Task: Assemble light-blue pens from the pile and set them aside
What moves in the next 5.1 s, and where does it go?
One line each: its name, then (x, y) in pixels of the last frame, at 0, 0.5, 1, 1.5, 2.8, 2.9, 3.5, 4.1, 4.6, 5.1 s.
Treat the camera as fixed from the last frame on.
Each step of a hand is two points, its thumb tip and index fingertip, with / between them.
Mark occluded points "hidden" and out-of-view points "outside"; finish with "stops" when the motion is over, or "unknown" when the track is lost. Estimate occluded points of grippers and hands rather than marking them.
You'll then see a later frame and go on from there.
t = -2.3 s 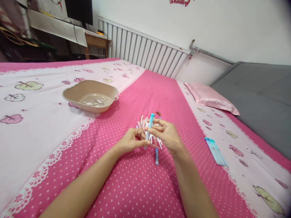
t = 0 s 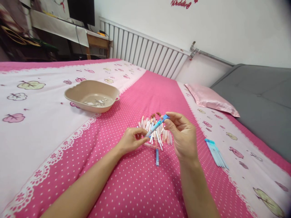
light-blue pen: (154, 129) (154, 129) (153, 127) (153, 127) (137, 121) (135, 122) (132, 126) (132, 120) (143, 120) (209, 150)
blue pen cap: (165, 117) (162, 119) (161, 118) (161, 118) (132, 107) (129, 110) (124, 114) (124, 107) (141, 108) (210, 138)
left hand: (149, 138)/(149, 138) (149, 138)/(149, 138) (149, 138)/(149, 138) (151, 139)/(149, 139) (137, 120)/(135, 115) (128, 114)/(128, 111) (126, 113)/(126, 115) (136, 120)/(133, 126) (128, 129)/(127, 128) (119, 162)/(115, 142)
right hand: (165, 120)/(167, 114) (162, 121)/(163, 115) (164, 121)/(162, 113) (163, 120)/(163, 114) (138, 136)/(142, 135) (138, 139)/(141, 137) (137, 141)/(139, 139) (137, 136)/(139, 133) (147, 136)/(147, 136) (211, 167)/(208, 166)

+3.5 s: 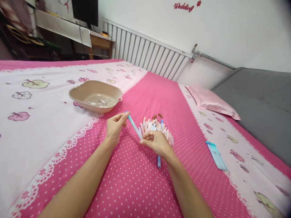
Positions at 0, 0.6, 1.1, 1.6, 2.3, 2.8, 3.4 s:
light-blue pen: (135, 127) (135, 121) (146, 121) (211, 152) (214, 155) (213, 151) (213, 151)
blue pen cap: (128, 114) (127, 108) (143, 109) (211, 140) (211, 144) (210, 142) (210, 141)
left hand: (130, 113)/(130, 116) (139, 121)/(136, 127) (132, 130)/(130, 128) (122, 162)/(118, 142) stops
right hand: (140, 141)/(142, 140) (140, 137)/(141, 134) (150, 137)/(149, 137) (212, 169)/(210, 168) (217, 167)/(220, 169) (216, 162)/(218, 163) (215, 161)/(219, 163)

